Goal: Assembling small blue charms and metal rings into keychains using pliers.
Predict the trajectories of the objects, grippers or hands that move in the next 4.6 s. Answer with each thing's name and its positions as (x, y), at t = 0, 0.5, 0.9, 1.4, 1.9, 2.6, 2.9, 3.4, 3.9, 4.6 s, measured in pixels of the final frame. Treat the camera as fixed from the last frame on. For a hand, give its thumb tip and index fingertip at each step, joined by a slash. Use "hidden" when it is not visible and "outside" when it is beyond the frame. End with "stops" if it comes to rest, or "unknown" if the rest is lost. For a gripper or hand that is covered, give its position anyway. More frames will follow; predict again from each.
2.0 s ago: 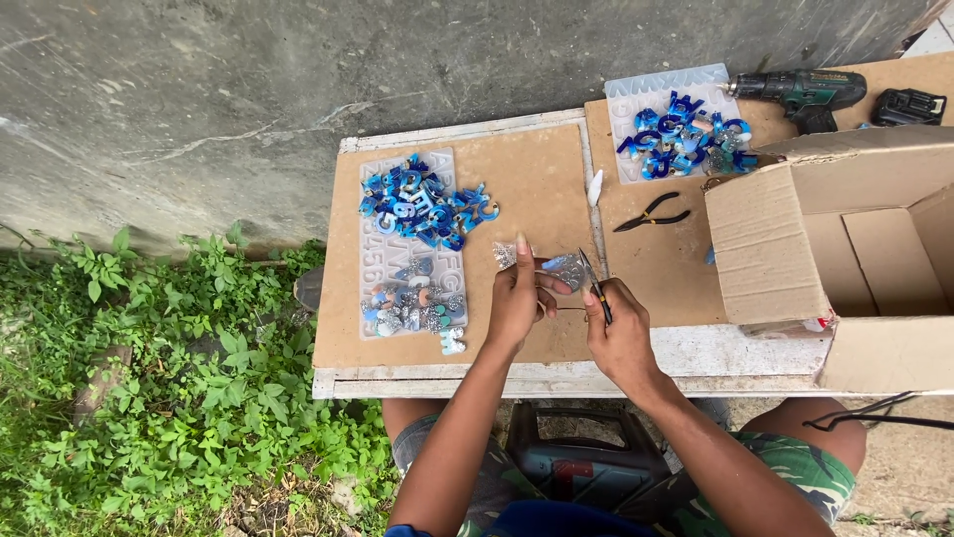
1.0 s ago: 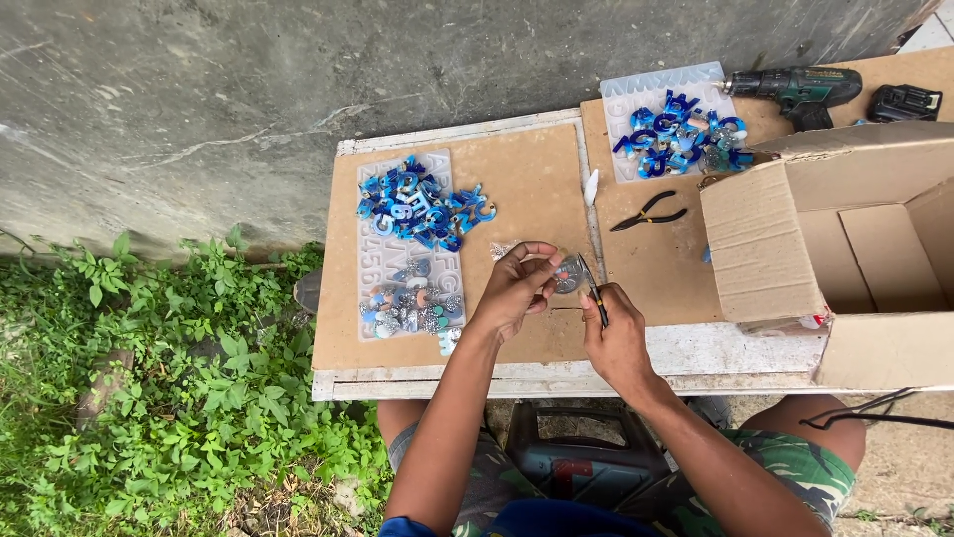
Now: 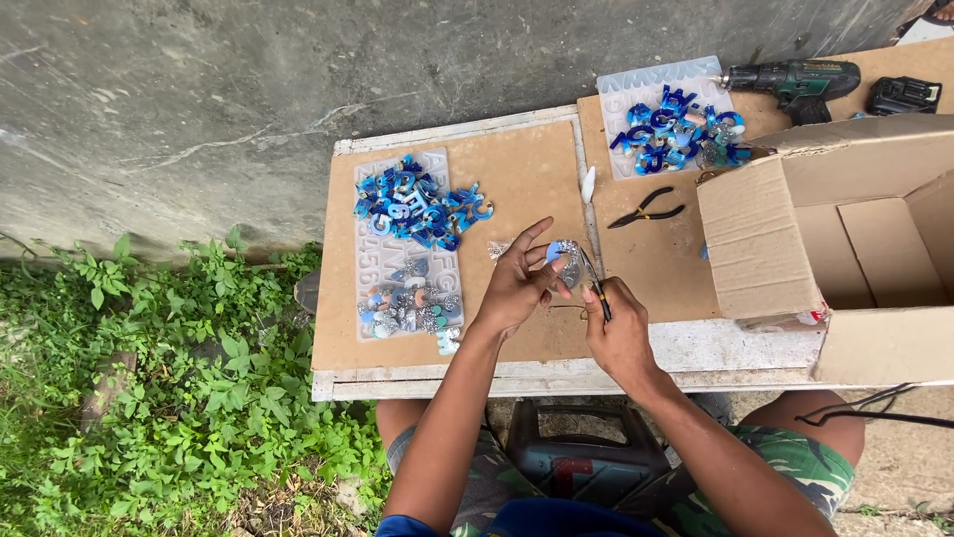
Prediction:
left hand: (563, 261)/(553, 223) (560, 255)/(561, 244) (530, 235)/(551, 264) (563, 262)/(559, 239) (539, 229)/(549, 265) (559, 258)/(564, 237) (553, 255)/(567, 247) (559, 253)/(562, 251) (559, 257)/(569, 246) (562, 256)/(555, 227)

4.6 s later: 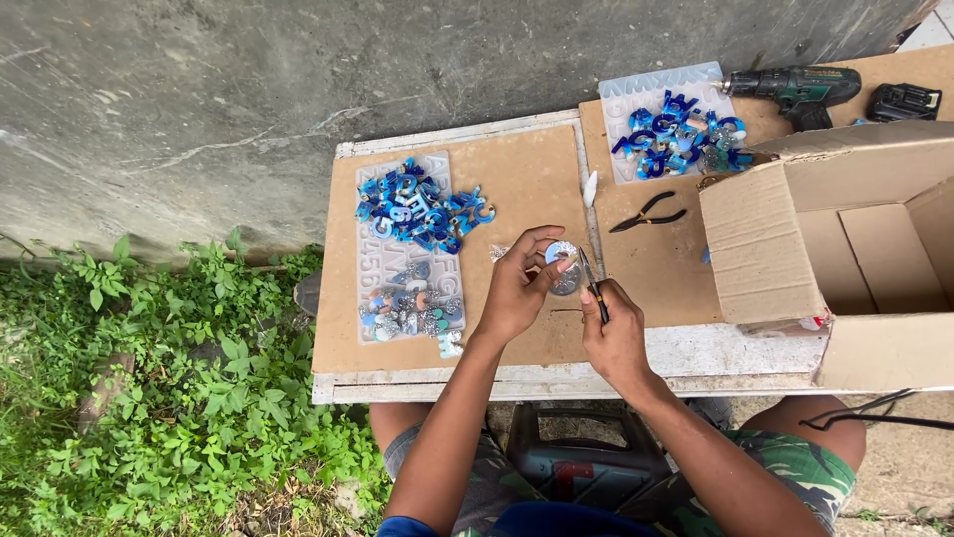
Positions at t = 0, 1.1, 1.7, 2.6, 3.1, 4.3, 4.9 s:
left hand: (565, 261)/(559, 232) (568, 254)/(555, 236) (550, 230)/(566, 244) (568, 263)/(568, 215) (561, 233)/(564, 256) (569, 236)/(555, 245) (572, 256)/(574, 217)

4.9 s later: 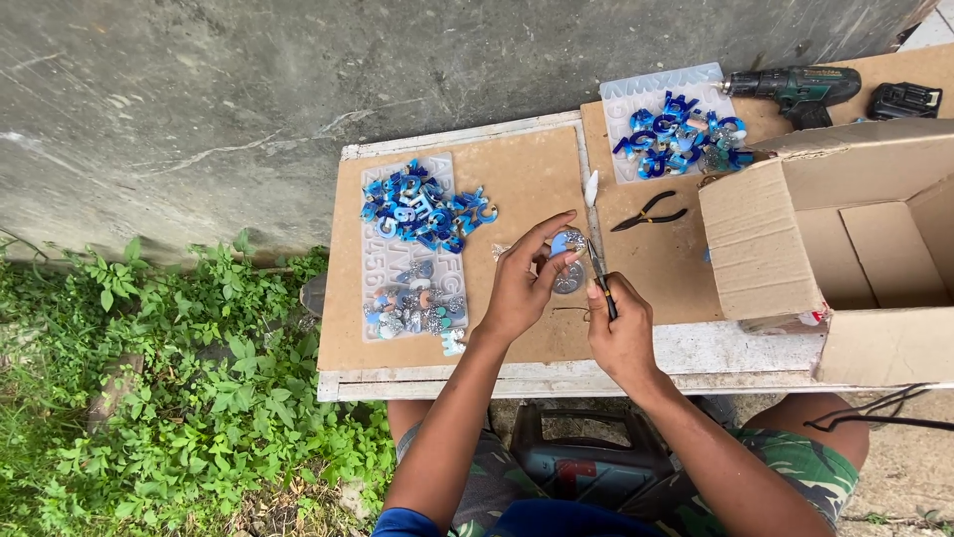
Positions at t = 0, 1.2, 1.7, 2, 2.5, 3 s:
black-handled pliers: (602, 280) (604, 279) (613, 274) (629, 282) (639, 270) (646, 271)
light blue charm with metal key ring: (565, 242) (568, 239) (531, 258) (518, 293) (519, 298) (533, 308)
left hand: (571, 254)/(572, 215) (573, 247)/(577, 227) (539, 257)/(541, 244) (523, 291)/(523, 279) (510, 294)/(521, 279) (534, 316)/(535, 309)
right hand: (593, 286)/(594, 310) (595, 285)/(595, 306) (607, 275)/(608, 298) (619, 282)/(635, 295) (615, 284)/(646, 273) (541, 319)/(537, 295)

